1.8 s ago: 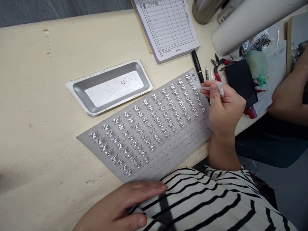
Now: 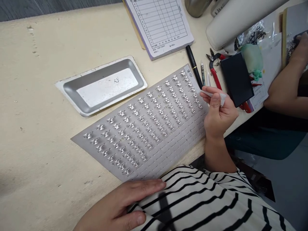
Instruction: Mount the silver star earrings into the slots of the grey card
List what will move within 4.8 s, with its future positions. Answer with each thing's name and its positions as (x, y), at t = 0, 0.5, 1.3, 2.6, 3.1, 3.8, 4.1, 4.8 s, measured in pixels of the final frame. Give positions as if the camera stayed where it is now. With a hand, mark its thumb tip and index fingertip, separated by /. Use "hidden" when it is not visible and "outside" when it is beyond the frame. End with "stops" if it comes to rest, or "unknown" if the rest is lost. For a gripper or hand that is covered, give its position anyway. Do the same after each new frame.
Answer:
metal tweezers with white-wrapped end: (212, 96) (201, 100) (206, 101) (192, 102) (189, 102) (193, 105) (191, 105) (186, 112)
right hand: (215, 95)/(207, 88) (203, 100)/(197, 94) (207, 101)/(201, 94) (192, 104)/(187, 94) (190, 103)/(184, 95) (194, 105)/(186, 99) (192, 105)/(185, 99) (185, 114)/(180, 105)

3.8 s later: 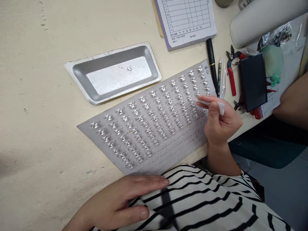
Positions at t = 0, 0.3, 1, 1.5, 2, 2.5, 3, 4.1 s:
metal tweezers with white-wrapped end: (210, 105) (208, 104) (201, 111) (200, 110) (200, 109) (196, 107) hidden (190, 115)
right hand: (211, 105)/(203, 98) (208, 105)/(201, 98) (200, 113)/(197, 103) (198, 111)/(195, 104) (199, 111)/(197, 100) (195, 109)/(192, 100) unknown

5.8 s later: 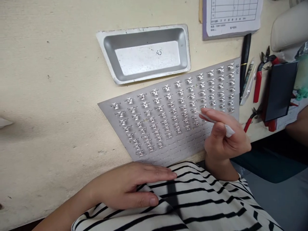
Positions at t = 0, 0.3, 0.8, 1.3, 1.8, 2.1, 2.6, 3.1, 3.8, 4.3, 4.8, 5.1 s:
metal tweezers with white-wrapped end: (216, 123) (203, 120) (208, 122) (199, 115) (200, 114) (196, 117) (189, 121) (185, 119) (191, 123) (191, 124) (182, 130) (178, 128)
left hand: (157, 208)/(181, 180) (156, 209)/(181, 180) (157, 208)/(181, 179) (156, 209)/(180, 179) (156, 210)/(181, 179) (157, 210)/(181, 179) (158, 210)/(179, 180) (159, 210)/(179, 181) (159, 211)/(180, 181) (159, 210)/(181, 181) (158, 210)/(180, 181) (156, 215)/(179, 179)
right hand: (210, 125)/(209, 110) (201, 122)/(200, 112) (206, 125)/(203, 113) (197, 120)/(195, 107) (198, 120)/(195, 107) unknown

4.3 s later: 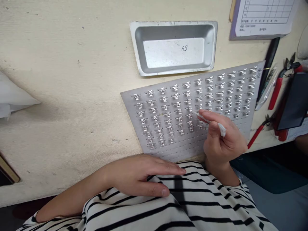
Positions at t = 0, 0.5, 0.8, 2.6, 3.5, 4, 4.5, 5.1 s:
metal tweezers with white-wrapped end: (210, 123) (201, 127) (197, 125) (190, 129) (182, 128) (188, 131) (175, 137) (167, 134)
right hand: (209, 123)/(206, 114) (200, 129)/(197, 118) (195, 127)/(191, 116) (188, 134)/(181, 121) (182, 128)/(174, 120) (185, 131)/(177, 122) (176, 138)/(167, 128) (168, 135)/(155, 129)

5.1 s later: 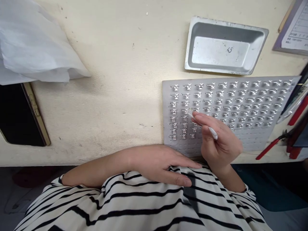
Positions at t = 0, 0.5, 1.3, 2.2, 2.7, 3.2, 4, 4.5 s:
metal tweezers with white-wrapped end: (203, 126) (217, 123) (215, 118) (219, 121) (223, 124) (209, 135) (189, 128) (192, 133)
right hand: (200, 127)/(197, 119) (214, 126)/(214, 111) (212, 121)/(210, 108) (216, 125)/(215, 111) (218, 126)/(217, 113) (203, 138)/(201, 125) (189, 129)/(182, 122) (191, 134)/(184, 127)

